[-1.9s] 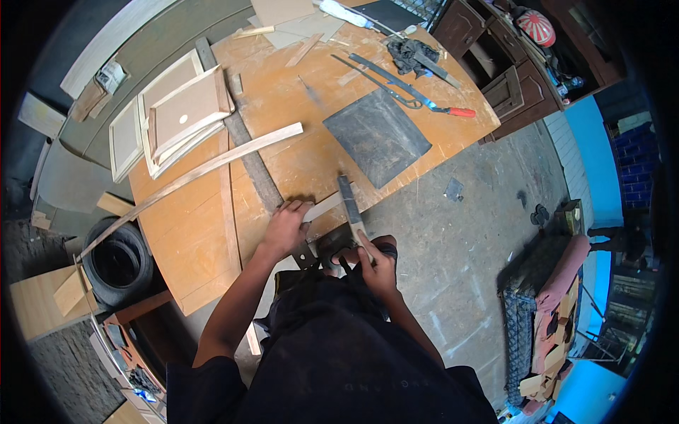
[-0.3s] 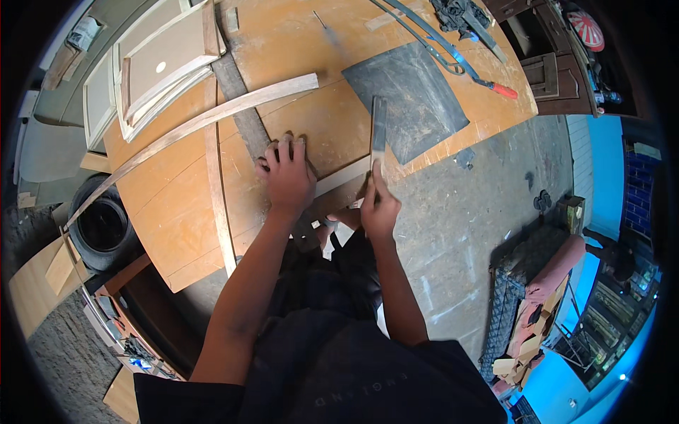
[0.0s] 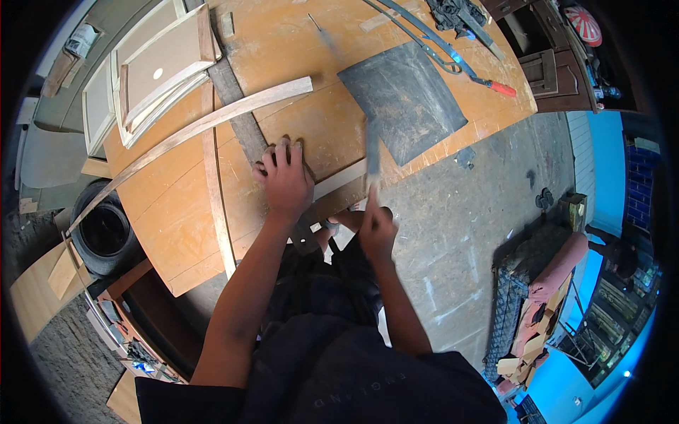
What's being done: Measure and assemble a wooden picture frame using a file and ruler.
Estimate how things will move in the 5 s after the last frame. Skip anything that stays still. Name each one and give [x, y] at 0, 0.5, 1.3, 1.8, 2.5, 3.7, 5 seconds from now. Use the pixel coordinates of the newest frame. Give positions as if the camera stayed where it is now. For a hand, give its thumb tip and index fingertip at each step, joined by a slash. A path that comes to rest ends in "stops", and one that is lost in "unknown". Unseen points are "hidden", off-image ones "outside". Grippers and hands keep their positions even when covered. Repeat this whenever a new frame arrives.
wooden sanding stick file: [372, 176] [377, 155] [374, 148] [346, 195] [373, 151] [447, 176] [415, 49]
short pale wood strip: [333, 181] [334, 179] [334, 181] [332, 181] [332, 180] [340, 171] [445, 35]
left hand: [301, 168]/[297, 143] [300, 168]/[297, 142] [298, 168]/[296, 142] [296, 169]/[292, 144] [298, 168]/[294, 142] [317, 159]/[307, 138] [453, 30]/[439, 28]
right hand: [366, 211]/[367, 194] [369, 195]/[371, 177] [357, 196]/[362, 174] [347, 227]/[350, 207] [366, 193]/[368, 174] [434, 209]/[441, 192] [425, 80]/[420, 62]

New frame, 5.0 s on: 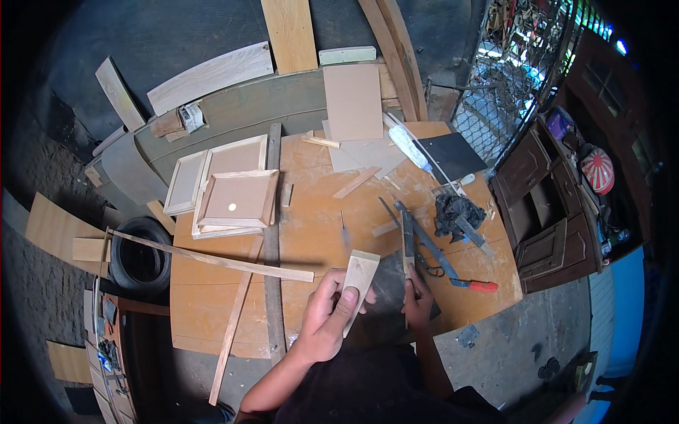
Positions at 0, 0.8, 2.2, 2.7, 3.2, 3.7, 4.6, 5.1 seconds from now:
wooden sanding stick file: [408, 254] [414, 245] [417, 169] [372, 171] [371, 132] [360, 146] [390, 174] [434, 204]
short pale wood strip: [355, 288] [350, 287] [373, 305] [353, 291] [338, 190] [324, 199] [350, 220] [364, 269]
left hand: [353, 290]/[361, 280] [331, 266]/[356, 238] [357, 297]/[388, 299] [360, 252]/[374, 257] [399, 251]/[402, 228] [466, 303]/[482, 293] [344, 252]/[328, 230] [339, 294]/[335, 279]
right hand: [408, 281]/[411, 265] [413, 272]/[415, 257] [392, 272]/[435, 201] [361, 232]/[368, 200] [349, 148]/[359, 142] [335, 160]/[346, 153] [367, 187]/[378, 179] [406, 236]/[414, 212]

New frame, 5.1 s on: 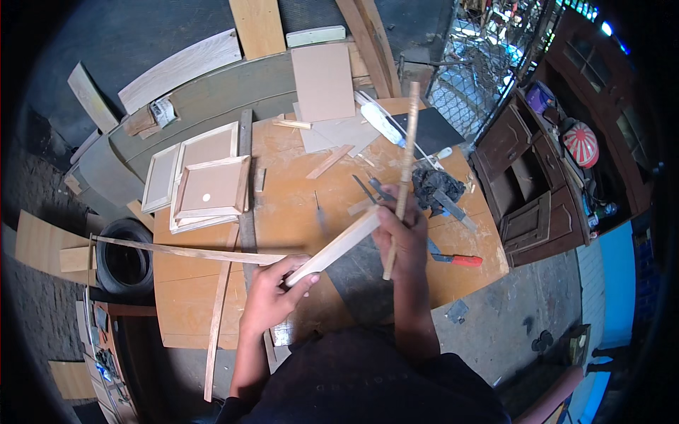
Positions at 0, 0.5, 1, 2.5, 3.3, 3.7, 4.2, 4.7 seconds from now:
wooden sanding stick file: [405, 178] [442, 189] [438, 198] [413, 219] [418, 240] [416, 233] [402, 243] [374, 230]
short pale wood strip: [334, 249] [318, 257] [329, 270] [310, 229] stops
short brownish wood strip: [362, 206] [362, 206] [362, 206] [362, 206] [380, 197] [366, 193] [318, 202] [321, 298]
left hand: [314, 277]/[308, 262] [266, 279]/[256, 259] [285, 273]/[269, 254] [282, 243]/[280, 228] [357, 215]/[354, 206] [354, 203]/[347, 194] [294, 204]/[296, 204] [282, 303]/[288, 294]
right hand: [377, 212]/[385, 188] [413, 230]/[419, 200] [407, 254]/[418, 226] [401, 240]/[408, 234] [402, 260]/[411, 253] [401, 255]/[410, 247] [390, 267]/[397, 258] [363, 267]/[366, 247]

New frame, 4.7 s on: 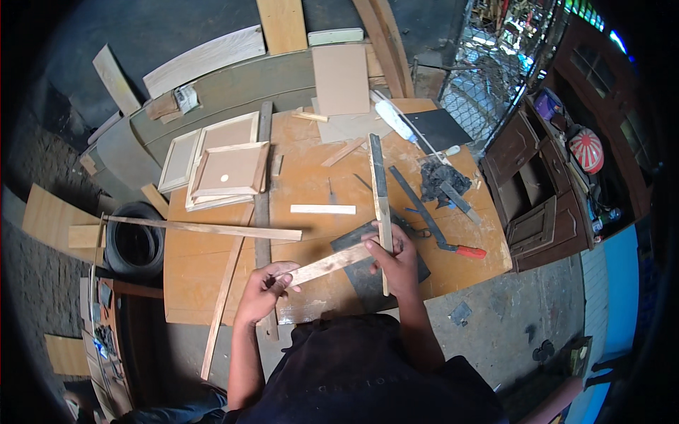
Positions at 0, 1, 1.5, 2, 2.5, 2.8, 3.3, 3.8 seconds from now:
wooden sanding stick file: [382, 210] [365, 286] [385, 305] [333, 325] [316, 329] [310, 311] [307, 329] [310, 314]
short brownish wood strip: [330, 263] [300, 316] [306, 298] [305, 298] [315, 298] stops
left hand: [290, 277]/[296, 268] [285, 321]/[290, 307] [292, 305]/[295, 291] [291, 301]/[292, 286] [298, 286]/[298, 269] [295, 290]/[296, 272] stops
right hand: [370, 243]/[374, 227] [345, 306]/[354, 294] [365, 328]/[372, 325] [323, 351]/[338, 340] [311, 352]/[314, 336] [301, 339]/[308, 321] [301, 351]/[307, 332] [306, 339]/[310, 321]

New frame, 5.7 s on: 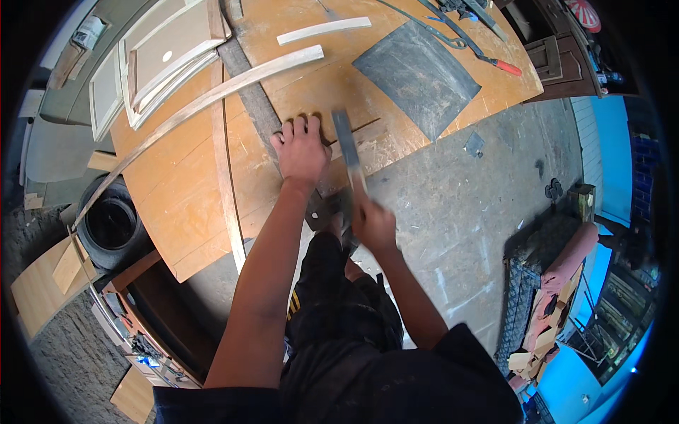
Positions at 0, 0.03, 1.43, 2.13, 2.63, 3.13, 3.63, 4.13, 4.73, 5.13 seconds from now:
wooden sanding stick file: [352, 164] [354, 182] [355, 188] [353, 170] [367, 194] [372, 166] [373, 132] [372, 132] [371, 196] [372, 197]
short brownish wood strip: [342, 146] [345, 142] [356, 145] [353, 147] [352, 148] [352, 148] [354, 146] [352, 148] stops
right hand: [357, 197]/[356, 168] [358, 211]/[358, 184] [356, 220]/[358, 193] [356, 208]/[357, 180] [364, 219]/[367, 194] [370, 194]/[374, 168] [371, 175]/[375, 150] [367, 172]/[370, 145] [370, 223]/[371, 196] [372, 222]/[373, 197]

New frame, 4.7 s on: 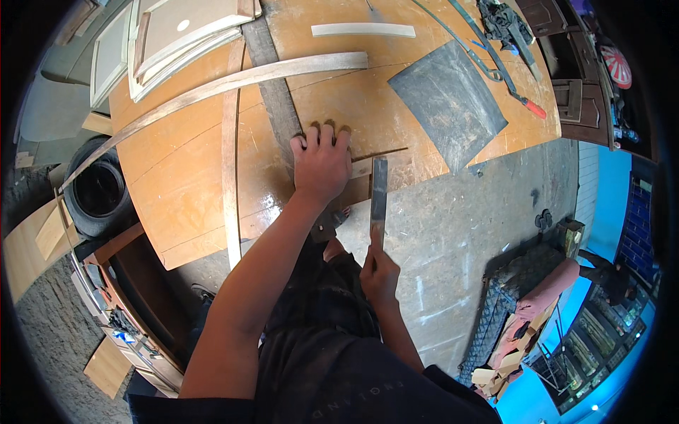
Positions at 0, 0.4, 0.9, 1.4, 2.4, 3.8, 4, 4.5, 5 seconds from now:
wooden sanding stick file: [378, 215] [380, 216] [384, 199] [387, 163] [389, 165] [407, 165] [406, 170] [405, 181] [405, 169]
short brownish wood strip: [365, 167] [366, 166] [368, 166] [367, 165] [370, 164] [376, 166] [384, 164] [375, 170] [374, 165]
left hand: [342, 151]/[344, 131] [342, 151]/[343, 132] [342, 152]/[343, 133] [345, 152]/[344, 133] [344, 149]/[343, 129] [358, 166]/[345, 137] [374, 162]/[362, 123] [346, 142]/[362, 124] [381, 159]/[368, 117]
right hand: [372, 241]/[378, 216] [375, 241]/[381, 217] [377, 227]/[382, 202] [381, 200]/[388, 172] [379, 202]/[387, 177] [396, 196]/[407, 175] [393, 201]/[403, 180] [393, 208]/[403, 186] [393, 199]/[405, 178]

